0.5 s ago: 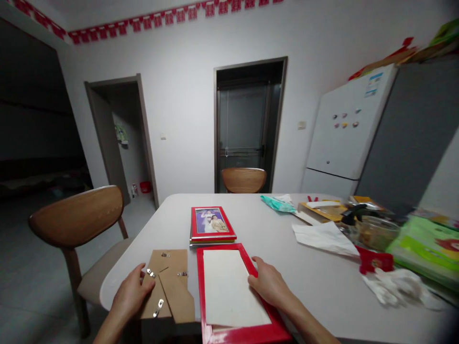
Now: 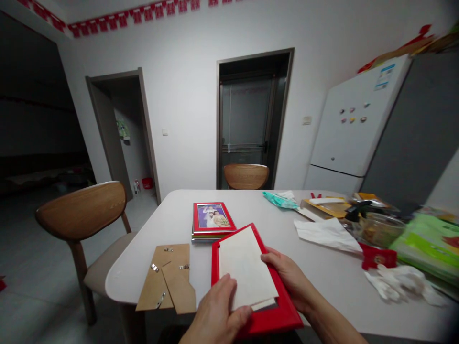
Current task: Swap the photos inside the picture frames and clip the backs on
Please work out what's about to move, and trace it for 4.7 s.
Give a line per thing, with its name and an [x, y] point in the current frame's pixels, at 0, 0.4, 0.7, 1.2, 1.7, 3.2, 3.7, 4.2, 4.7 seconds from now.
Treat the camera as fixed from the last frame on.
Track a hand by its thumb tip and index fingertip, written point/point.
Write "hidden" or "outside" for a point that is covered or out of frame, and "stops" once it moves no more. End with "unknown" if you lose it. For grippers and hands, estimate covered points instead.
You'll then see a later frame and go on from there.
red picture frame: [250, 279] [246, 276] [263, 283] [258, 288] [246, 285] stops
photo of couple in red dress and dark suit: [245, 270] [219, 269] [210, 281] [217, 284] [213, 273] [252, 282] [244, 281] [239, 278] [239, 278]
left hand: [248, 312]/[236, 278] [223, 273]/[211, 246] [190, 285]/[179, 267] [200, 316]/[201, 281] [204, 303]/[217, 279] outside/[243, 311] outside/[253, 314] outside/[240, 302] [163, 317]/[181, 280]
right hand: [258, 257]/[249, 244] [245, 241]/[242, 226] [275, 264]/[269, 251] [275, 270]/[271, 260] [228, 263]/[220, 254] [256, 259]/[252, 258] [249, 259]/[255, 256] [245, 279]/[242, 270] [207, 285]/[202, 278]

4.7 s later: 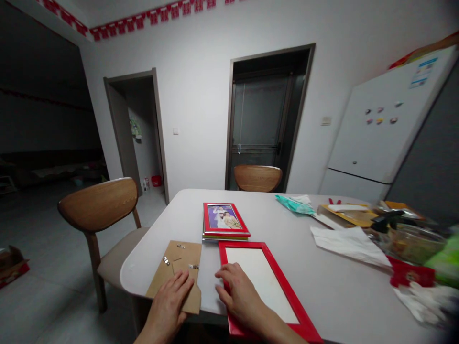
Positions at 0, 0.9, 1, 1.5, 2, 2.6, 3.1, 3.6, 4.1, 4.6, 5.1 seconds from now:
red picture frame: [261, 285] [261, 285] [261, 285] [261, 285] [261, 285] [251, 286] [252, 285] [252, 286] [246, 285] [242, 287] [237, 283]
brown backing board with clips: [177, 273] [269, 266] [266, 269] [237, 286] [262, 288] [251, 282] [241, 283] stops
left hand: [175, 312]/[193, 278] [248, 312]/[253, 283] [262, 326]/[270, 293] outside/[269, 308] outside/[251, 298] [244, 339]/[244, 316] [246, 341]/[242, 311] [244, 338]/[239, 294] [238, 333]/[239, 307] [235, 334]/[236, 311] [233, 333]/[235, 309]
right hand: [220, 285]/[215, 278] [268, 261]/[256, 255] [279, 261]/[258, 255] [271, 295]/[262, 281] [295, 313]/[281, 289] [268, 297]/[261, 287] [268, 274]/[264, 278] [271, 271]/[264, 267] [248, 305]/[244, 312] [253, 316]/[243, 318] [226, 271]/[225, 278]

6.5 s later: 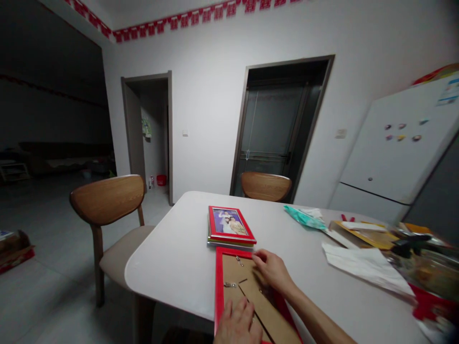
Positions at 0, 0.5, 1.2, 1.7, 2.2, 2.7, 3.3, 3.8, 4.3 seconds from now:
red picture frame: [250, 294] [249, 299] [248, 298] [250, 300] [263, 271] [315, 291] stops
brown backing board with clips: [250, 293] [250, 293] [250, 293] [259, 301] hidden hidden hidden hidden hidden
photo of couple in red dress and dark suit: hidden hidden hidden hidden [268, 267] [315, 290] stops
red picture frame: [230, 224] [230, 224] [230, 224] [230, 224] [230, 224] [230, 224] [230, 223] [241, 223] [236, 283]
left hand: [257, 331]/[259, 327] outside/[255, 330] outside/[256, 333] outside/[256, 323] [269, 293]/[249, 265] [296, 320]/[289, 299] [223, 250]/[222, 231] [234, 248]/[231, 235] [220, 268]/[214, 247]
right hand: [254, 254]/[252, 259] [274, 270]/[270, 264] [228, 282]/[225, 285] [262, 265]/[256, 259] [284, 276]/[280, 264] [330, 278]/[324, 272] [256, 238]/[255, 235] [253, 226]/[251, 225] [242, 332]/[229, 318]

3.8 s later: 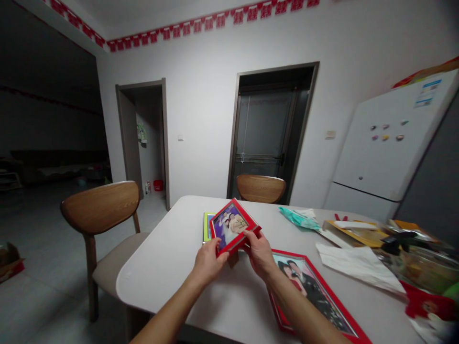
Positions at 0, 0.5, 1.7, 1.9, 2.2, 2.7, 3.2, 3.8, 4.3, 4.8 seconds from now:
red picture frame: [234, 226] [228, 290] [232, 296] [231, 298] [230, 298] [231, 298] [232, 298] [233, 302] [242, 304] [241, 299]
brown backing board with clips: hidden [234, 284] [232, 294] [230, 296] [230, 296] [230, 296] [230, 296] [230, 298] [201, 282] [180, 290]
purple wedding photo with paper backing: [232, 226] hidden hidden hidden hidden hidden hidden hidden [240, 299] [239, 296]
left hand: [228, 252]/[224, 239] [211, 274]/[206, 253] [204, 305]/[201, 274] [204, 304]/[200, 274] [204, 304]/[201, 275] [204, 308]/[201, 275] [206, 307]/[203, 275] [210, 305]/[202, 277] [181, 270]/[180, 277] [168, 286]/[168, 268]
right hand: [246, 229]/[244, 229] [234, 341]/[221, 326] [248, 283]/[244, 285] [246, 278]/[242, 279] [213, 280]/[211, 285] [223, 264]/[222, 264] [239, 325]/[225, 317] [242, 304]/[232, 285] [242, 276]/[239, 264] [259, 278]/[257, 260]

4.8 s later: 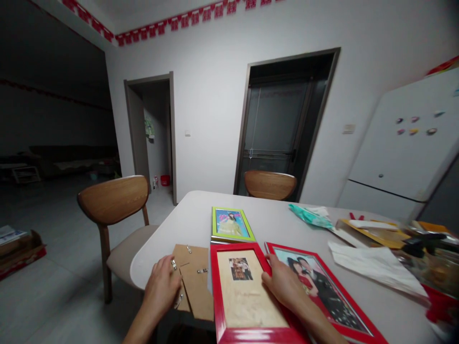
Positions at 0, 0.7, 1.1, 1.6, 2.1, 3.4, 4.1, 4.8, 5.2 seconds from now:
brown backing board with clips: [191, 279] [173, 276] [173, 276] [173, 276] [173, 276] [173, 276] [173, 276] [184, 272] [205, 268]
purple wedding photo with paper backing: [247, 289] [229, 259] [206, 280] [206, 279] [208, 250] [243, 287] [241, 286] [243, 280] [243, 280]
left hand: [179, 275]/[178, 258] [236, 294]/[240, 261] [183, 296]/[183, 268] [204, 315]/[205, 277] [204, 267]/[203, 247] [253, 327]/[239, 289] [255, 323]/[246, 290] [172, 305]/[176, 278] [198, 301]/[199, 275]
right hand: [268, 272]/[266, 256] [261, 259]/[263, 240] [266, 277]/[262, 267] [238, 276]/[236, 260] [225, 254]/[220, 252] [258, 275]/[252, 263] [252, 279]/[249, 272] [196, 302]/[197, 286] [224, 293]/[216, 276]

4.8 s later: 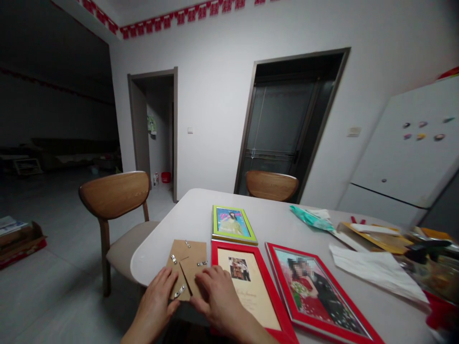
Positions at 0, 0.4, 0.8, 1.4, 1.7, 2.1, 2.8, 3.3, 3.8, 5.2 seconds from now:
red picture frame: [247, 289] [247, 289] [247, 289] [244, 286] [244, 285] [246, 286] [243, 286] [243, 287] [241, 285] [321, 285]
brown backing board with clips: [186, 269] [208, 266] [245, 284] [242, 280] [242, 283] [242, 283] [242, 283] [242, 283] [242, 283] hidden
purple wedding photo with paper backing: [246, 286] [246, 286] hidden hidden hidden hidden hidden hidden hidden [322, 283]
left hand: [171, 300]/[176, 274] [197, 298]/[199, 272] [232, 319]/[233, 293] outside/[233, 311] [238, 341]/[233, 305] [236, 342]/[227, 295] [232, 342]/[228, 311] [231, 343]/[228, 305] [234, 343]/[230, 299] [299, 316]/[288, 281]
right hand: [196, 298]/[197, 283] [224, 291]/[216, 274] [263, 314]/[253, 293] [249, 329]/[236, 315] [249, 326]/[238, 317] [257, 279]/[255, 282] [225, 274]/[220, 274] [231, 257]/[228, 258] [232, 245]/[233, 249] [338, 275]/[330, 265]

